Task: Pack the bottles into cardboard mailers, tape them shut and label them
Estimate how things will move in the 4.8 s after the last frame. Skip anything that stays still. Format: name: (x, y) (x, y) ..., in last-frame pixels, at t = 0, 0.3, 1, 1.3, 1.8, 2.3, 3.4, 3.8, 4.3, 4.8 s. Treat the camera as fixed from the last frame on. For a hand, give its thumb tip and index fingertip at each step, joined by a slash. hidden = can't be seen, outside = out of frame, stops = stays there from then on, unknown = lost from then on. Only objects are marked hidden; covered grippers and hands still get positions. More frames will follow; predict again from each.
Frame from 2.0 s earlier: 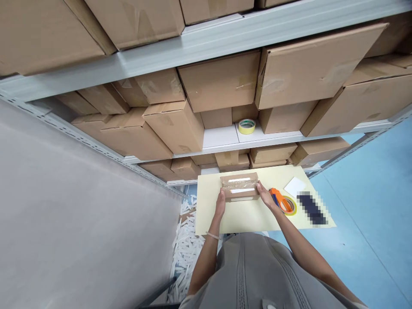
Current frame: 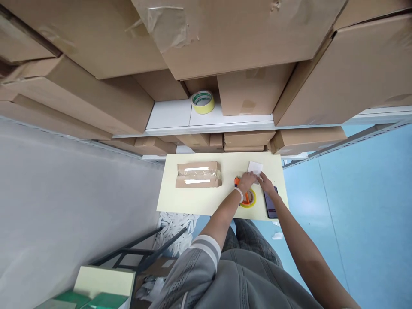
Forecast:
white adhesive label: (255, 169) (255, 170) (255, 168) (248, 165) (249, 174) (255, 175) (238, 172) (233, 170) (199, 162) (146, 177)
folded strip of white labels: (256, 169) (256, 169) (256, 169) (256, 169) (256, 169) (254, 178) (256, 175) (253, 178) (254, 176) (250, 179)
right hand: (256, 176)/(257, 173) (258, 176)/(258, 172) (260, 171)/(266, 163) (258, 166)/(257, 164) (253, 176)/(249, 165) (267, 171)/(264, 162) (248, 171)/(243, 171) (244, 170)/(238, 169) (261, 164)/(260, 161) (175, 176)/(173, 174)

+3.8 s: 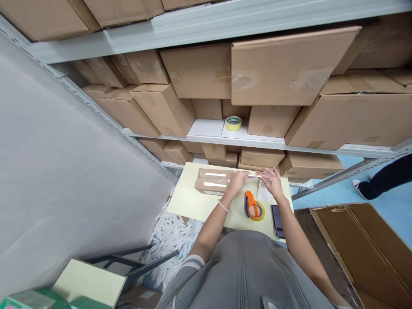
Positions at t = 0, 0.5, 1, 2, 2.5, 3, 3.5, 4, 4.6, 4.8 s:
white adhesive label: (251, 174) (226, 163) (206, 155) (189, 167) (196, 168) (196, 168) (188, 173) (119, 184) (39, 261) (41, 253)
label backing paper: hidden hidden hidden hidden hidden hidden hidden (156, 167) (118, 184) hidden
left hand: (249, 176)/(253, 177) (223, 161)/(226, 164) (203, 159)/(211, 150) (185, 169)/(193, 167) (189, 172)/(197, 170) (189, 173)/(197, 170) (185, 170)/(188, 176) (90, 199)/(100, 199) (22, 274)/(40, 267) (29, 265)/(46, 259)
right hand: (260, 176)/(254, 176) (273, 174)/(272, 173) (221, 158)/(215, 160) (188, 168)/(191, 170) (194, 172)/(197, 172) (194, 172)/(197, 172) (190, 174)/(190, 177) (173, 161)/(173, 162) (120, 179)/(118, 171) (125, 179)/(118, 164)

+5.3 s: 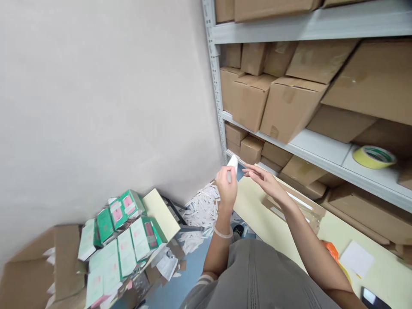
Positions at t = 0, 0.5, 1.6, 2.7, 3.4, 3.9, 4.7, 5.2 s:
taped cardboard mailer box: (296, 209) (296, 209) (296, 209) (296, 209) (296, 209) (296, 209) (299, 206) (355, 239)
white adhesive label: (232, 165) (307, 169) (299, 200) (295, 203) (300, 204) (300, 204) (300, 206) (355, 238)
left hand: (233, 170)/(236, 171) (303, 180)/(304, 171) (287, 193)/(285, 195) (285, 195)/(283, 194) (293, 198)/(293, 186) (292, 206)/(293, 194) (274, 196)/(275, 192) (311, 226)/(303, 212)
right hand: (250, 173)/(245, 165) (328, 176)/(320, 174) (316, 204)/(315, 210) (309, 209)/(309, 212) (314, 208)/(330, 205) (303, 216)/(312, 210) (329, 229)/(319, 227) outside/(385, 262)

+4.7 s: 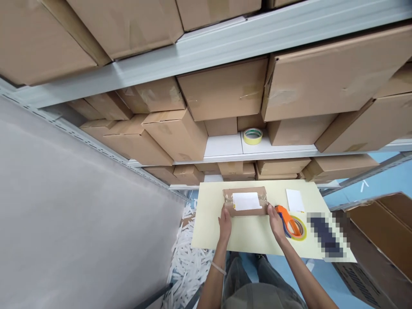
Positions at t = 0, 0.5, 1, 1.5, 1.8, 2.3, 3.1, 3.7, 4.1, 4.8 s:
taped cardboard mailer box: (245, 202) (282, 213) outside outside outside (341, 214) (341, 214) hidden hidden hidden
white adhesive label: (246, 201) (279, 210) (401, 301) outside outside outside hidden hidden hidden hidden
left hand: (225, 210)/(225, 203) (251, 234)/(244, 217) outside/(333, 297) outside outside outside unknown
right hand: (269, 206)/(266, 204) (323, 214)/(301, 207) outside outside unknown

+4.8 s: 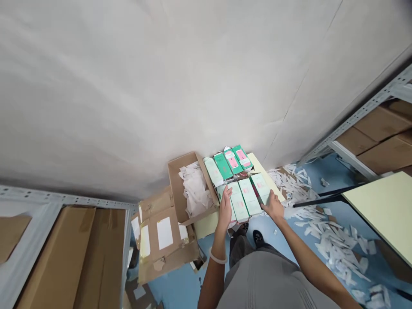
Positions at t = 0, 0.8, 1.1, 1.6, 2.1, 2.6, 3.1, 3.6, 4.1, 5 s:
green and pink bottle box: (261, 188) (400, 217) outside outside outside outside outside outside outside outside
left hand: (225, 193)/(228, 185) (403, 207)/(391, 197) outside outside outside outside outside outside outside outside
right hand: (263, 203)/(271, 191) (407, 241)/(408, 224) outside outside outside outside outside outside outside outside

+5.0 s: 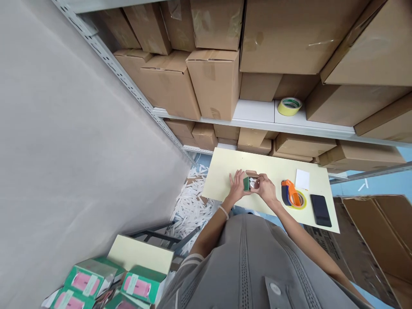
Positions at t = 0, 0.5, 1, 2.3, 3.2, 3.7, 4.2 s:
green and pink bottle box: (250, 183) (251, 182) (252, 177) (258, 151) (231, 160) (232, 162) (233, 164)
grey bottle: hidden hidden (262, 177) (284, 171) (280, 179) stops
left hand: (253, 192)/(246, 173) (249, 192)/(249, 179) (252, 187)/(247, 172) (243, 151)/(237, 130) (227, 160)/(219, 152) unknown
right hand: (254, 187)/(255, 184) (254, 184)/(255, 180) (260, 181)/(262, 180) (289, 173)/(282, 170) unknown

